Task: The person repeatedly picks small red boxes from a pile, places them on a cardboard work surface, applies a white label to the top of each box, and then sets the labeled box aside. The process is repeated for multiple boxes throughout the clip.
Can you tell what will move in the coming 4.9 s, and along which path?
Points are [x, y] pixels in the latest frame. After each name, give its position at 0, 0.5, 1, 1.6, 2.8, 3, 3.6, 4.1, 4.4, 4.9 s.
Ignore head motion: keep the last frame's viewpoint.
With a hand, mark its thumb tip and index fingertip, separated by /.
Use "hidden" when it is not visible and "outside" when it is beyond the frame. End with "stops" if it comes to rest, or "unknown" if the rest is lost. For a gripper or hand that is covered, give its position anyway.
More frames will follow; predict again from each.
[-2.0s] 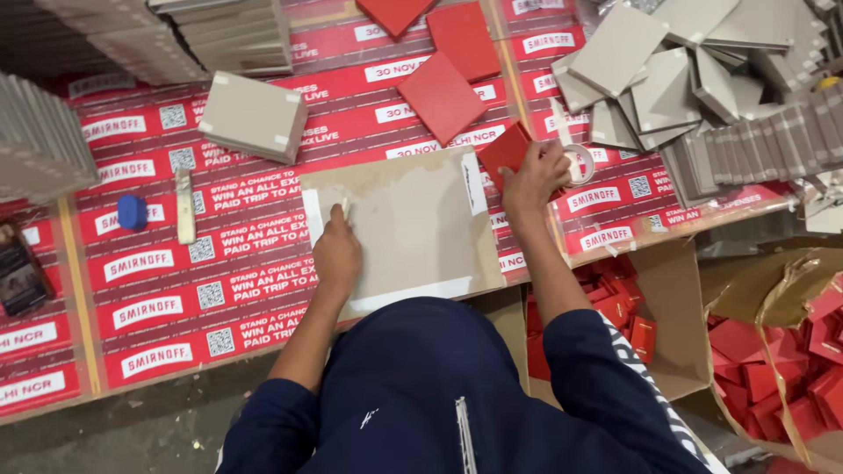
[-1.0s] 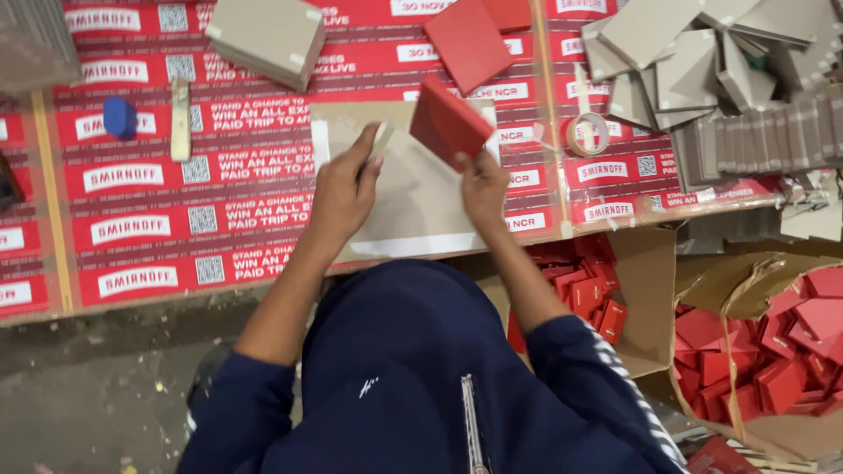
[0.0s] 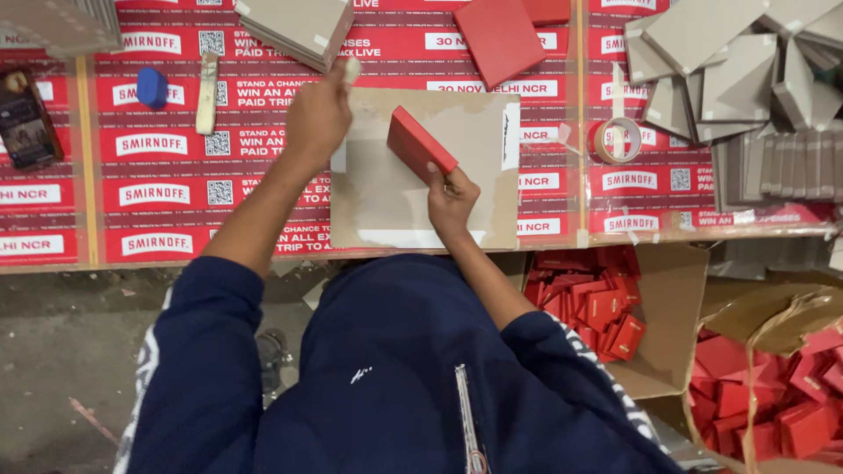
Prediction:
cream folding tool: [350, 71] [406, 129] [373, 144] [378, 159] [386, 227] [366, 165] [426, 197] [395, 110] [417, 126] [454, 154]
small red box: [420, 146] [421, 172] [414, 152] [417, 148] [416, 158] [428, 137] [423, 142] [440, 141] [419, 144] [428, 138]
left hand: [345, 86]/[347, 64] [411, 132]/[422, 127] [363, 158]/[375, 141] [368, 167]/[382, 147] [395, 250]/[411, 235] [364, 183]/[376, 168] [416, 204]/[428, 193] [397, 108]/[393, 111] [483, 127]/[485, 120] [462, 176]/[478, 164]
right hand: [433, 162]/[434, 154] [438, 134]/[434, 140] [445, 126]/[438, 127] [447, 127]/[439, 128] [509, 119]/[437, 126] [433, 174]/[437, 162] [411, 219]/[419, 199] [395, 222]/[408, 184] stops

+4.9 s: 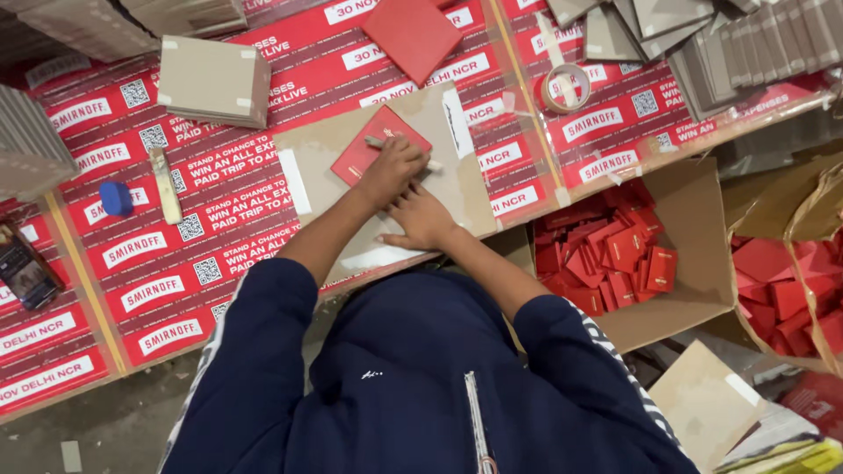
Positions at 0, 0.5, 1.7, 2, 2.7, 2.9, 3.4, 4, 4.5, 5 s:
cream folding tool: [406, 154] [346, 238] [341, 160] [395, 164] [405, 137] [370, 106] [363, 135] [318, 104] [363, 148] [387, 189]
small red box: [375, 147] [380, 161] [410, 145] [415, 180] [411, 162] [400, 154] [377, 153] [372, 158] [416, 174] [623, 227]
left hand: [421, 172]/[433, 156] [335, 242]/[348, 230] [356, 175]/[345, 131] [402, 178]/[389, 152] [421, 156]/[392, 141] [374, 131]/[367, 109] [373, 176]/[361, 128] [323, 131]/[317, 104] [358, 169]/[355, 137] [384, 196]/[384, 179]
right hand: [380, 240]/[382, 200] [382, 239]/[381, 205] [440, 140]/[434, 140] [409, 165]/[405, 173] [418, 175]/[420, 161] [412, 166]/[412, 167] [396, 179]/[395, 168] [392, 182]/[392, 178] [441, 157]/[450, 173] [615, 249]/[609, 249]

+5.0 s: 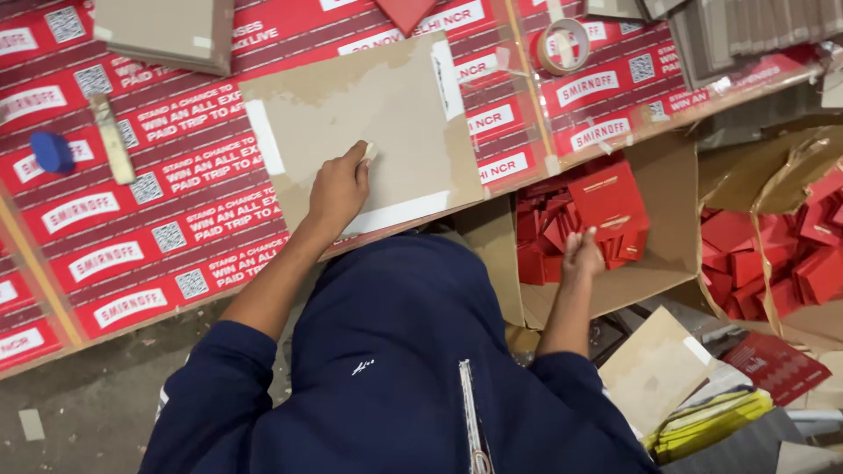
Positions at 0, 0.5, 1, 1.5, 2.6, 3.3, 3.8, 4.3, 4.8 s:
cream folding tool: [369, 154] [325, 110] [328, 100] [325, 100] [355, 123] [377, 79] [378, 133] [333, 153] [330, 117]
small red box: [406, 11] [406, 11] outside [390, 85] [380, 106] [362, 131] [363, 132] [363, 96] [365, 128]
left hand: [365, 161]/[364, 142] [318, 134]/[314, 101] [322, 119]/[316, 89] [318, 116]/[321, 94] [352, 141]/[351, 118] [384, 100]/[380, 85] [399, 133]/[408, 120] [322, 175]/[330, 156] [324, 130]/[328, 110]
right hand: [598, 222]/[592, 222] [471, 47]/[487, 29] outside [408, 116]/[413, 103] [391, 128]/[399, 124] [390, 156]/[384, 144] [458, 112]/[389, 138] [428, 143]/[410, 126] [377, 182]/[377, 153]

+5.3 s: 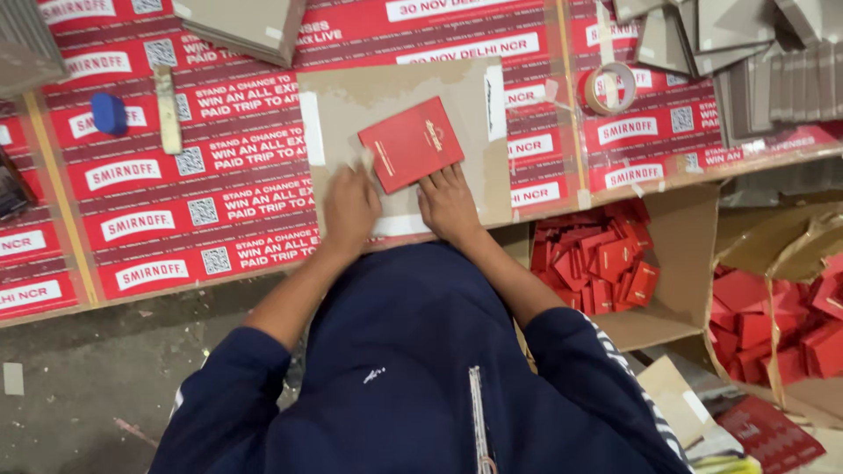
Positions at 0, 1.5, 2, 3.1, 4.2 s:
cream folding tool: [364, 161] [404, 185] [362, 135] [441, 123] [445, 195]
small red box: [411, 144] [411, 141] [461, 132] [449, 153] [417, 171]
left hand: [367, 183]/[365, 165] [393, 189]/[413, 181] [356, 150]/[357, 126] [414, 150]/[437, 115] [455, 210]/[447, 183]
right hand: [419, 194]/[416, 166] [418, 205]/[421, 175] [452, 172]/[457, 189] [467, 169]/[459, 167] [460, 218]/[460, 176]

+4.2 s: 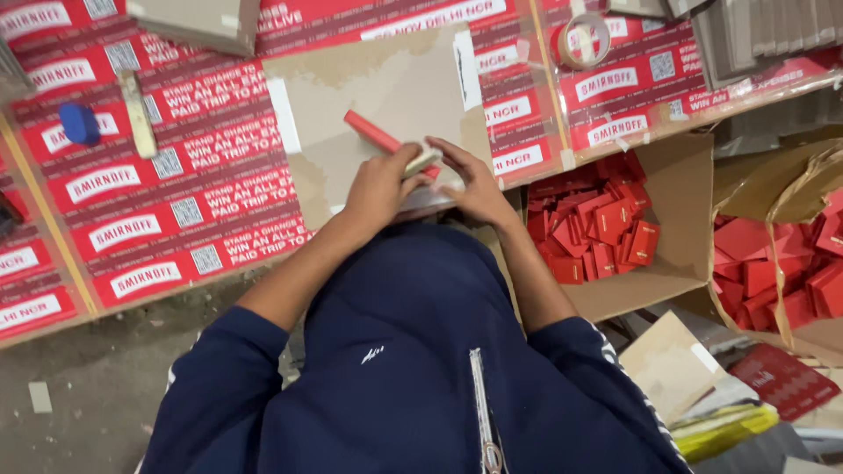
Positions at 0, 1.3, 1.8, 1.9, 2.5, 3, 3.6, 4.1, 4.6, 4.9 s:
cream folding tool: [419, 163] [409, 143] [369, 124] [390, 148] [338, 97] [381, 138] [370, 13] outside outside outside
small red box: [389, 142] [397, 148] [366, 137] [364, 138] [386, 152] [577, 196] hidden hidden hidden hidden
left hand: [430, 178]/[420, 151] [409, 153]/[402, 130] [385, 128]/[365, 102] [403, 152]/[389, 121] [339, 113]/[333, 75] [379, 149]/[375, 120] [381, 14]/[363, 16] outside outside outside
right hand: [439, 187]/[433, 143] [425, 173]/[422, 155] [406, 169]/[397, 139] [406, 170]/[401, 145] [384, 166]/[382, 140] [595, 201]/[614, 180] outside outside outside outside

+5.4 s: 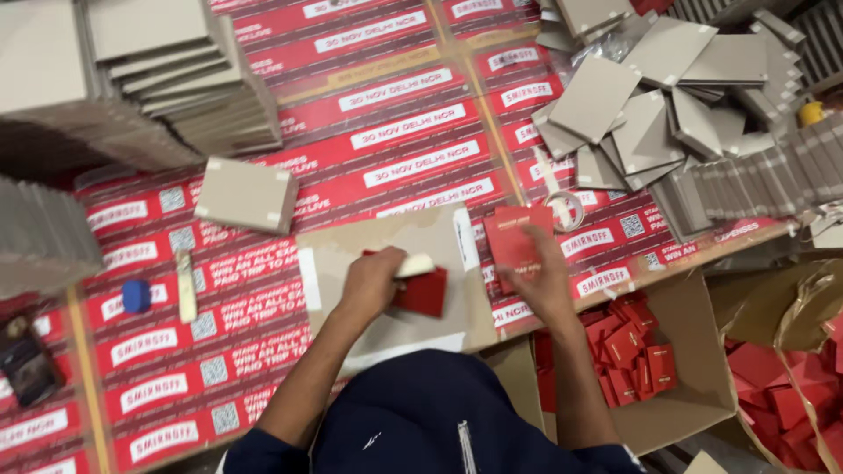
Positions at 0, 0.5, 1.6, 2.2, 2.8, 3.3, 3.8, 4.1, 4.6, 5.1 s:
cream folding tool: [414, 266] [415, 310] [376, 270] [354, 258] [387, 275] [401, 343] [383, 265] [432, 257] [427, 290] [423, 323]
small red box: [416, 288] [416, 334] [405, 282] [397, 281] [406, 305] [403, 303] [408, 305] [397, 308] [397, 303] [397, 276]
stack of red boxes: [519, 246] [511, 266] stops
left hand: [402, 283]/[403, 263] [395, 311]/[403, 295] [377, 276]/[371, 256] [367, 262]/[375, 247] [380, 276]/[390, 266] [386, 351]/[401, 340] [384, 265]/[377, 264] [431, 277]/[429, 256] [415, 362]/[419, 354] [417, 338]/[420, 323]
right hand: [500, 269]/[523, 233] [434, 326]/[432, 300] [420, 264]/[423, 258] [404, 256]/[414, 259] [414, 282]/[417, 284] [412, 284]/[414, 285] [440, 266]/[414, 282] [472, 256]/[413, 281] [412, 277]/[404, 282] [413, 271]/[412, 266]

